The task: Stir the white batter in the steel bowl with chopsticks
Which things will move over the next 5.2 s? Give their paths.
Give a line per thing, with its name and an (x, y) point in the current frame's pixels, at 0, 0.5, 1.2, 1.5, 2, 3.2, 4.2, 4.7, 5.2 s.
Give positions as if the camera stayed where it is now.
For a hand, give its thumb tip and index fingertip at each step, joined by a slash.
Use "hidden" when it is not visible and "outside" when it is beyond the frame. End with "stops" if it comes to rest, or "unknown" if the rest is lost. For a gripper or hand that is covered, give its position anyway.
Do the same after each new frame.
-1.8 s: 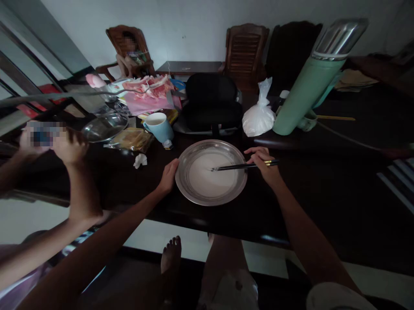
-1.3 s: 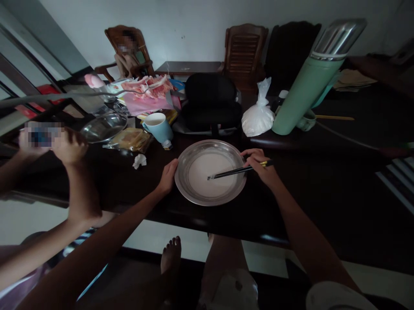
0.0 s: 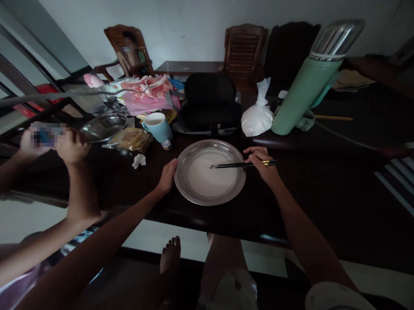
pair of black chopsticks with gold bands: (244, 164) (240, 171) (242, 170) (243, 168) (236, 170) (239, 167) (237, 171) (238, 168) (243, 167)

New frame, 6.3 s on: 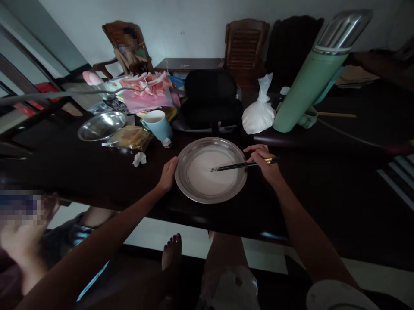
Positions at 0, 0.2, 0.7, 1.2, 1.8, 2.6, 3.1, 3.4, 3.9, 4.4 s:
pair of black chopsticks with gold bands: (245, 164) (237, 168) (242, 165) (243, 168) (239, 166) (242, 165) (244, 169) (245, 167) (241, 168) (240, 168)

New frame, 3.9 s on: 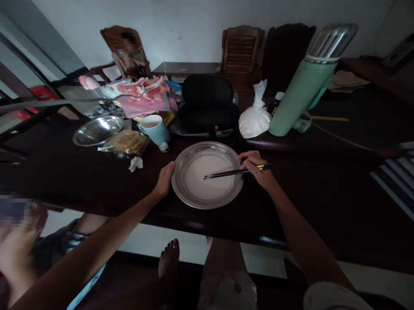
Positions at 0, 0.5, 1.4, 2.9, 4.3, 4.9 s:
left hand: (177, 160)/(175, 172) (176, 162)/(174, 173) (180, 160)/(186, 166) stops

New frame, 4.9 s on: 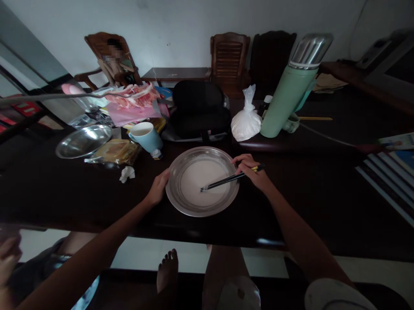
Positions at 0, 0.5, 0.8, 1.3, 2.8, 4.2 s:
pair of black chopsticks with gold bands: (233, 177) (232, 174) (229, 177) (235, 174) (236, 173) (241, 165)
right hand: (239, 164)/(235, 175) (237, 165)/(234, 174) (236, 167)/(233, 175) (239, 164)/(235, 174) (241, 164)/(240, 174) (252, 153)/(245, 163)

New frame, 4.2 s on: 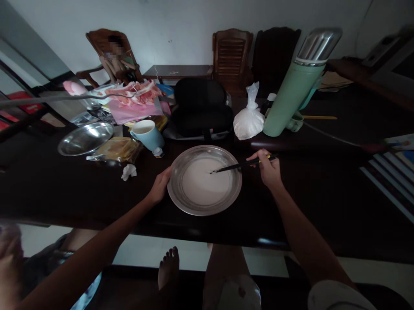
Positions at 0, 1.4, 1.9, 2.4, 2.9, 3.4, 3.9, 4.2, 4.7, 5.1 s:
pair of black chopsticks with gold bands: (243, 164) (231, 176) (232, 170) (239, 167) (240, 169) (238, 173) (230, 176) (239, 172) (232, 177) (235, 176)
right hand: (255, 152)/(247, 162) (244, 159)/(239, 164) (245, 157)/(241, 164) (251, 152)/(245, 162) (251, 153)/(245, 165) (248, 156)/(244, 167) (245, 159)/(241, 169) (252, 154)/(246, 166) (246, 158)/(242, 169) (247, 157)/(243, 169)

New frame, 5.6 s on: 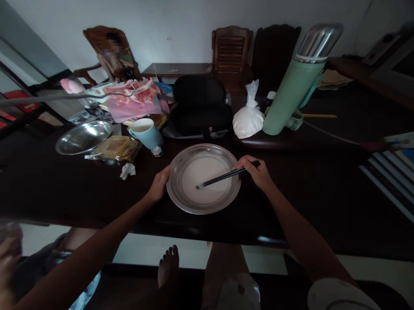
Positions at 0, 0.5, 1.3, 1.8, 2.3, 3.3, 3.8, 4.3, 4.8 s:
pair of black chopsticks with gold bands: (229, 175) (230, 174) (240, 170) (237, 174) (232, 176) (228, 173) (231, 167) (236, 165) (241, 166)
right hand: (243, 158)/(239, 169) (243, 160)/(239, 170) (252, 152)/(246, 165) (250, 154)/(244, 167) (246, 158)/(241, 169) (243, 161)/(238, 168) (245, 158)/(241, 166) (248, 157)/(241, 165) (253, 153)/(245, 162)

